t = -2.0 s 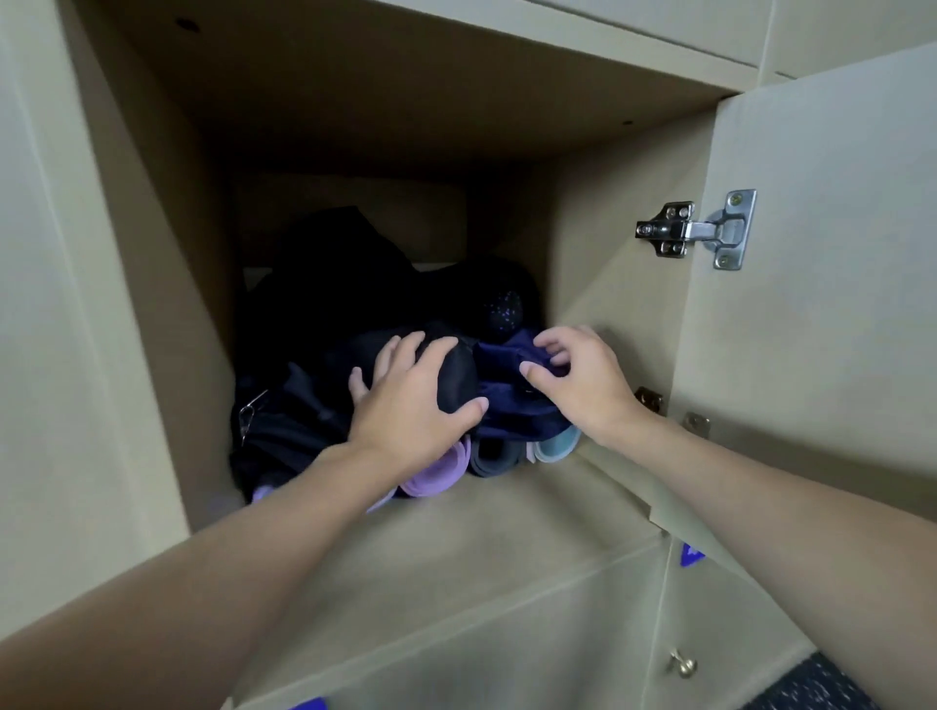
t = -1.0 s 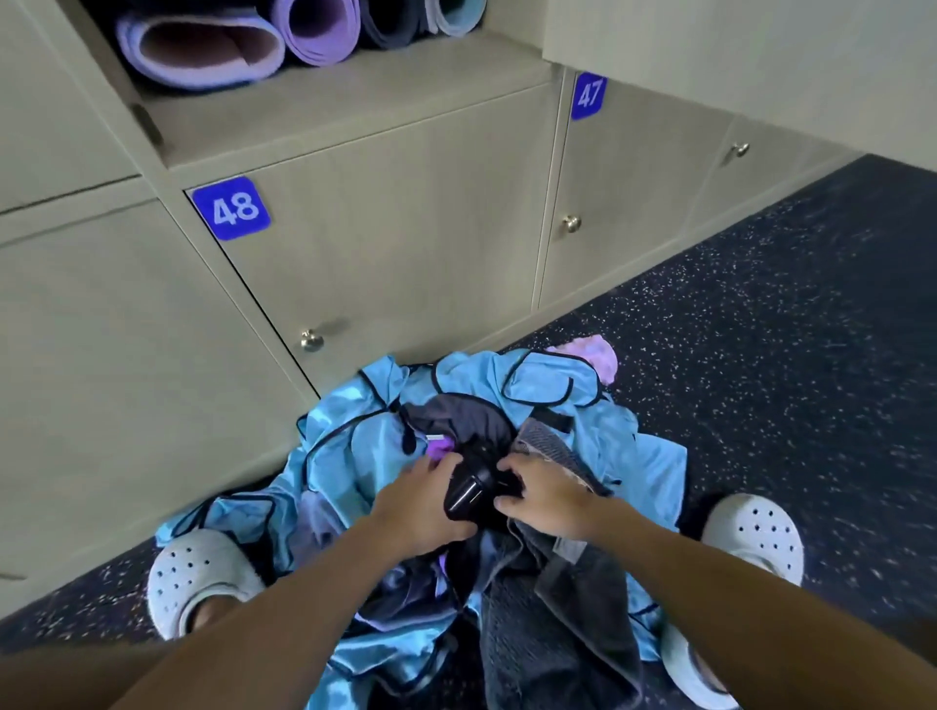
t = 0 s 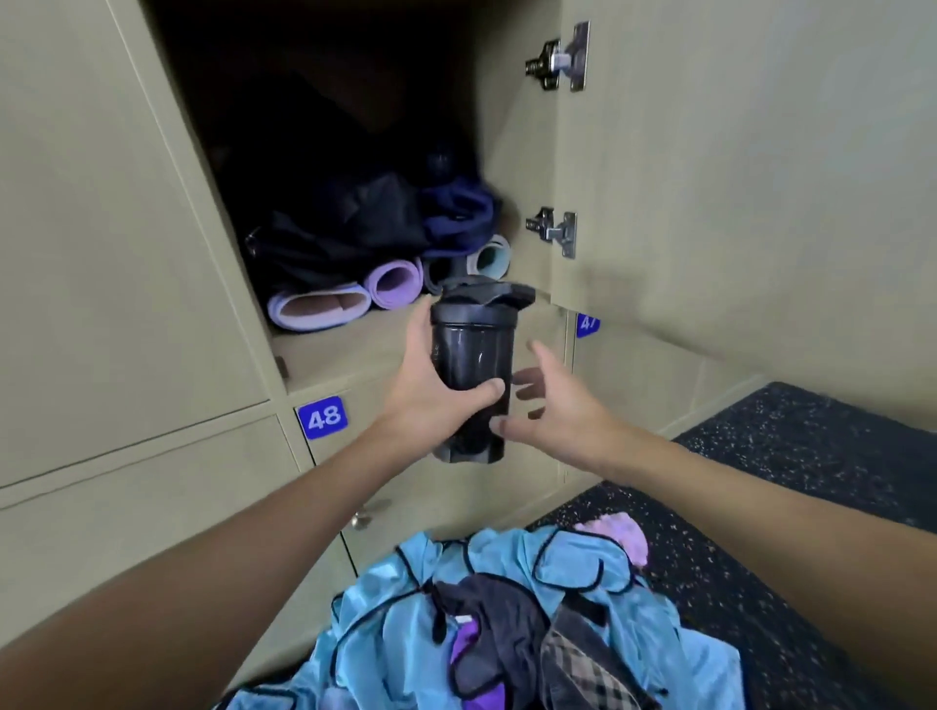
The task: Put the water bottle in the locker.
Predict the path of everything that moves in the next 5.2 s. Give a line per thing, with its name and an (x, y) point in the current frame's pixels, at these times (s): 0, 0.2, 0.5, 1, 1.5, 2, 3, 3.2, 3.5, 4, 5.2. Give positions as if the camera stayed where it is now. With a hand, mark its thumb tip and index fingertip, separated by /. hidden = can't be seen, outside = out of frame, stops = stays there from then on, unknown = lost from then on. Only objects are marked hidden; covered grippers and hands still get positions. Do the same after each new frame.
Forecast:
black water bottle: (474, 372) (475, 311) (510, 243) (496, 240) (509, 238) (511, 235) (502, 234) (501, 234) (498, 235) (501, 233) (505, 230)
navy blue bag: (457, 215) (457, 215) (457, 215) (457, 215) (457, 215) (458, 207) (451, 205) (462, 210) (453, 202) stops
left hand: (501, 386)/(439, 297) (494, 332)/(430, 256) (466, 305)/(446, 277) (474, 339)/(465, 309) (477, 255)/(472, 213) (477, 257)/(479, 214) (477, 227)/(484, 186) (471, 227)/(476, 187) (466, 221)/(461, 183) (477, 245)/(468, 192) (500, 251)/(495, 178)
right hand: (486, 422)/(521, 335) (466, 371)/(492, 309) (488, 290)/(532, 240) (480, 283)/(519, 245) (490, 284)/(529, 245) (493, 283)/(531, 242) (490, 275)/(531, 231) (489, 274)/(530, 230) (486, 274)/(522, 233) (484, 278)/(522, 256) (492, 279)/(532, 225)

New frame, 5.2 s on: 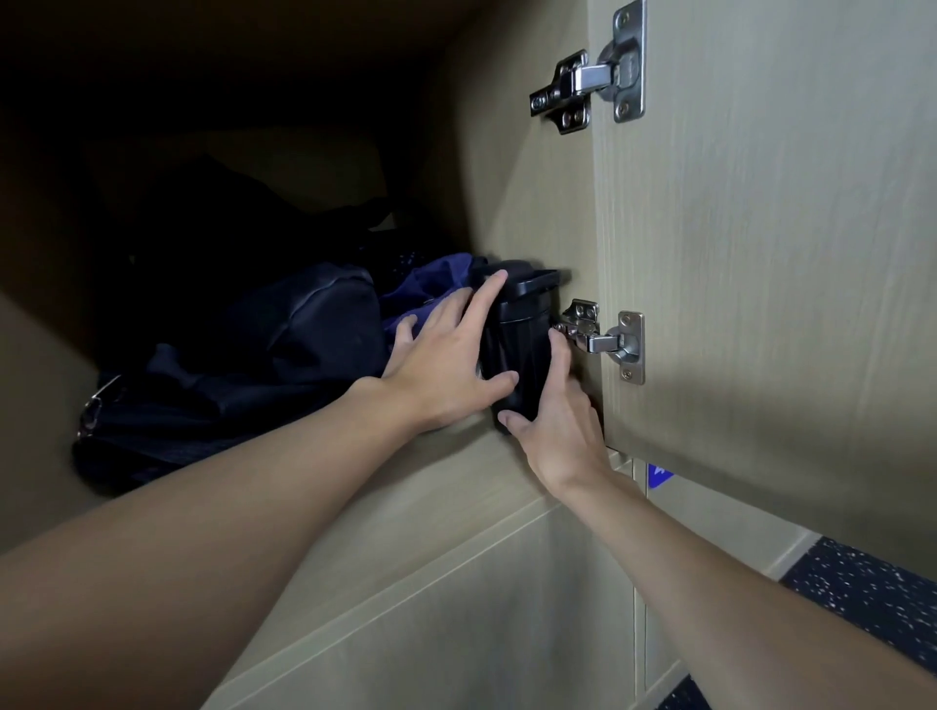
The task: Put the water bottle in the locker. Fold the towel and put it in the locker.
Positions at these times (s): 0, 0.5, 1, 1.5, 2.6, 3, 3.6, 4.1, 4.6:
black water bottle: (521, 343) (524, 343) (522, 347) (516, 367) stops
left hand: (515, 372)/(498, 264) (524, 380)/(502, 263) (518, 377)/(501, 264) (521, 470)/(496, 376) outside outside unknown
right hand: (507, 409)/(560, 325) (510, 410)/(554, 344) (513, 417)/(557, 350) (537, 459)/(558, 402) outside outside outside unknown

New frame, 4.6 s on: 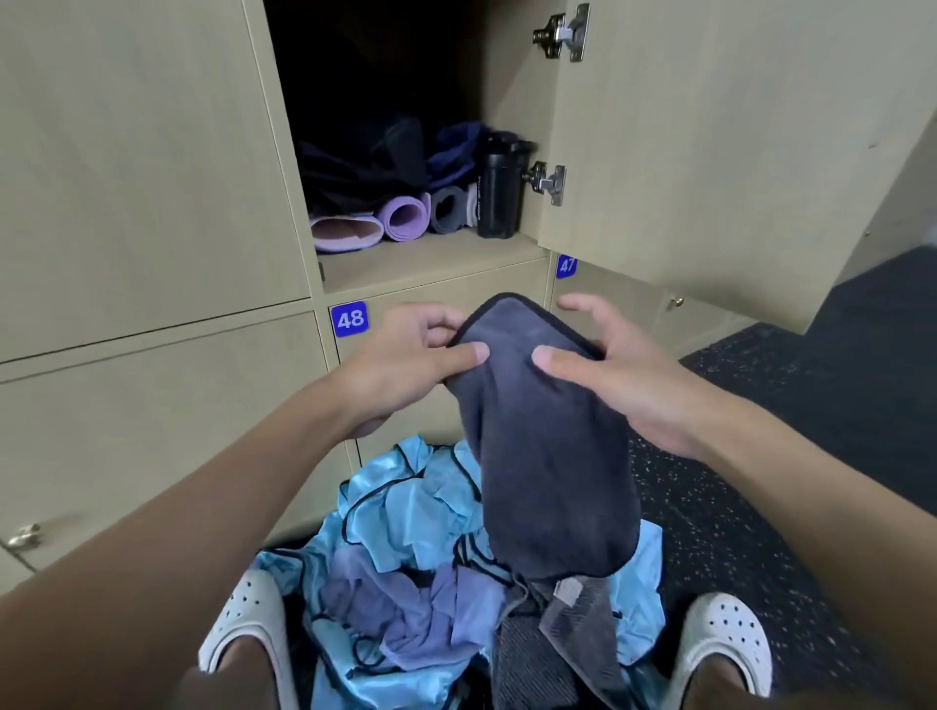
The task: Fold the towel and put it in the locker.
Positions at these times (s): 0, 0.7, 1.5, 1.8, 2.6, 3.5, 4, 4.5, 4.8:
gray and purple towel: (545, 436) (504, 425) (517, 432) (508, 430) (529, 415) (507, 381) (554, 407) (603, 464) (540, 450)
left hand: (480, 354)/(486, 346) (509, 339)/(485, 296) (520, 353)/(467, 341) (514, 339)/(508, 331) (474, 332)/(477, 333) (386, 326)/(387, 300) (376, 328)/(378, 337) (552, 448)/(539, 395) (528, 452)/(528, 420)
right hand: (532, 359)/(539, 308) (520, 376)/(546, 282) (562, 341)/(579, 297) (515, 364)/(520, 342) (575, 340)/(557, 342) (629, 367)/(631, 332) (678, 345)/(670, 362) (587, 362)/(589, 369) (580, 343)/(587, 363)

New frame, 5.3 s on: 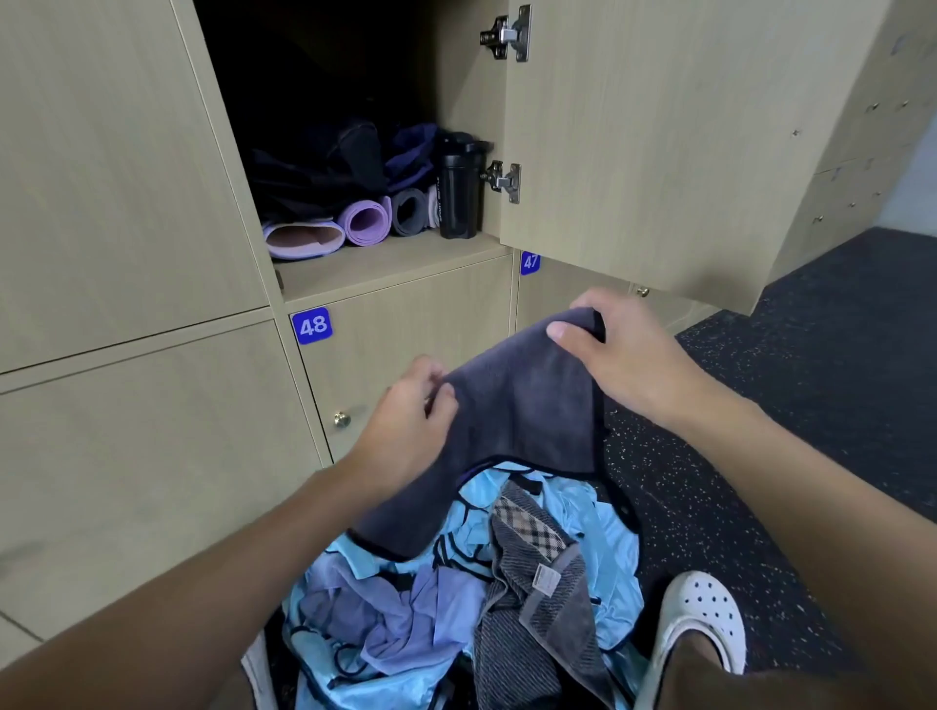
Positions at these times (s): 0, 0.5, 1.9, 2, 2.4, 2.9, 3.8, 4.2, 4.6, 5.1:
gray and purple towel: (490, 422) (490, 408) (467, 429) (459, 409) (472, 355) (414, 303) (318, 269) (320, 270) (319, 261) (319, 261)
left hand: (446, 385)/(447, 395) (432, 419)/(401, 415) (443, 384)/(436, 350) (425, 355)/(416, 327) (441, 354)/(430, 344) (387, 307)/(376, 275) (343, 271)/(321, 271) (346, 278)/(319, 262) (372, 284)/(356, 271) (477, 482)/(466, 479)
right hand: (550, 325)/(558, 333) (605, 316)/(608, 329) (509, 373)/(490, 316) (498, 366)/(524, 304) (502, 331)/(529, 286) (428, 302)/(439, 259) (340, 265)/(332, 250) (346, 263)/(338, 248) (397, 304)/(394, 278) (521, 507)/(523, 491)

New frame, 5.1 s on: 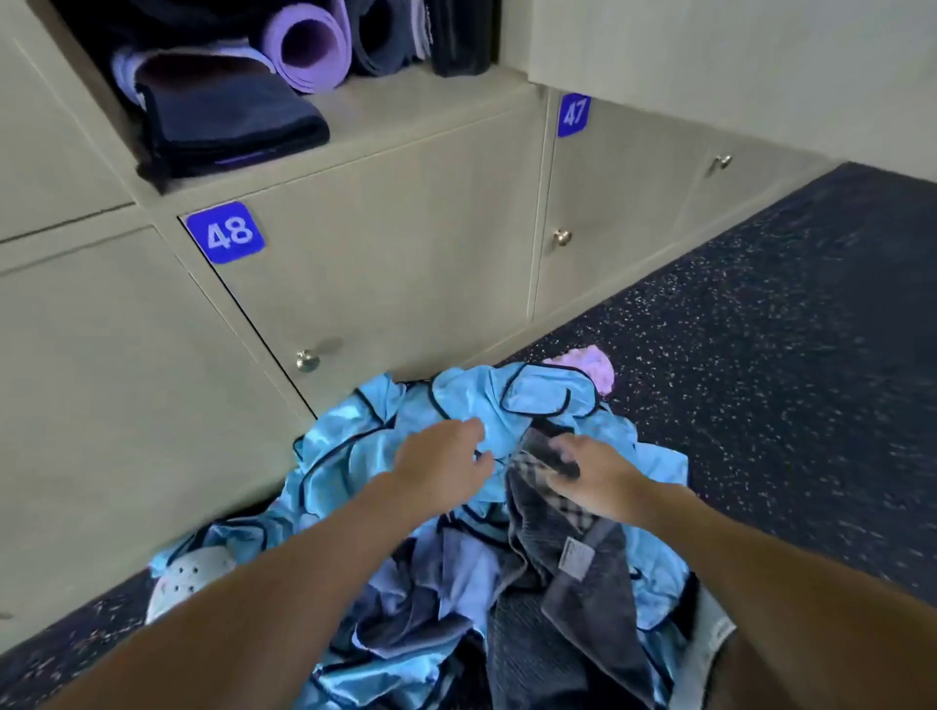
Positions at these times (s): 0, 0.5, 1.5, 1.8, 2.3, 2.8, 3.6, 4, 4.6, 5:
gray striped towel with plaid trim: (564, 593) (569, 595) (316, 550) (347, 565) (306, 463) (367, 560) (383, 459) (400, 474) (475, 484) (444, 539)
left hand: (489, 450)/(475, 440) (539, 517)/(523, 481) (298, 219)/(267, 48) (425, 260)/(353, 89) (311, 68)/(184, 6) (356, 187)/(291, 160) (378, 135)/(366, 112) (313, 161)/(316, 77) (390, 191)/(302, 149) (418, 194)/(470, 186)
right hand: (548, 473)/(549, 447) (598, 528)/(590, 495) (458, 255)/(396, 142) (405, 116)/outside (355, 267)/(380, 173) (444, 106)/(424, 132) (509, 45)/(465, 103) (460, 194)/(453, 141) (453, 167)/(519, 80) (464, 157)/(451, 116)

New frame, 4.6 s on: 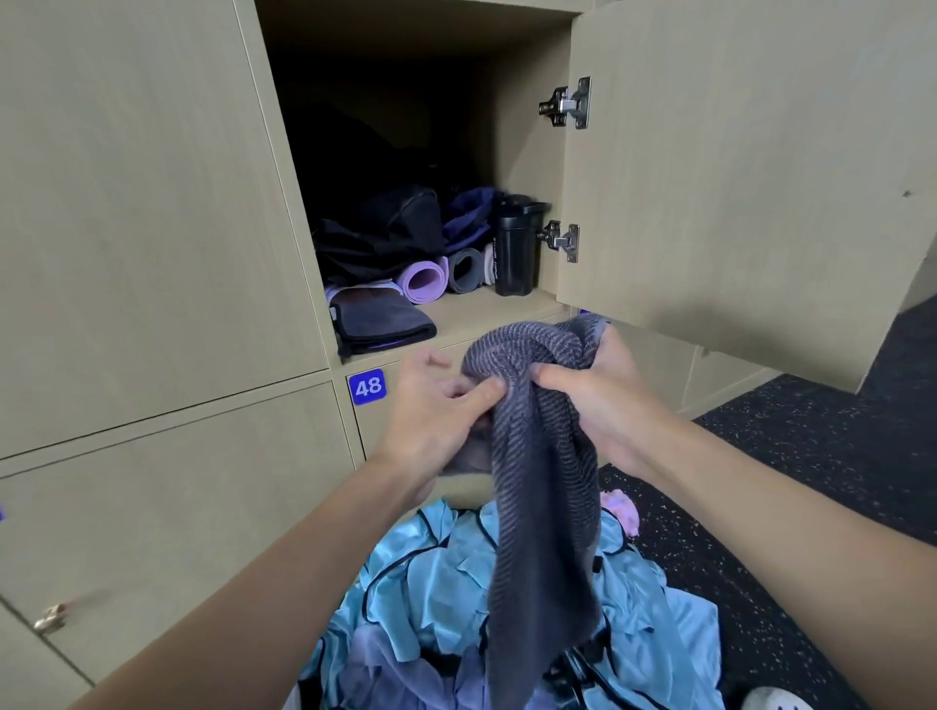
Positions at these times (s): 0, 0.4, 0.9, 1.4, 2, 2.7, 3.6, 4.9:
gray striped towel with plaid trim: (539, 490) (531, 505) (512, 505) (528, 498) (517, 516) (513, 484) (534, 478) (512, 466)
left hand: (497, 382)/(462, 363) (511, 385)/(532, 381) (456, 378)/(464, 390) (458, 383)/(424, 343) (352, 384)/(364, 375) (368, 395)/(369, 361) (375, 382)/(368, 351) (343, 364)/(339, 346)
right hand: (524, 373)/(553, 337) (530, 369)/(524, 352) (548, 369)/(567, 347) (577, 392)/(566, 376) (629, 386)/(613, 362) (684, 372)/(667, 359) (686, 345)/(687, 348) (676, 356)/(679, 341)

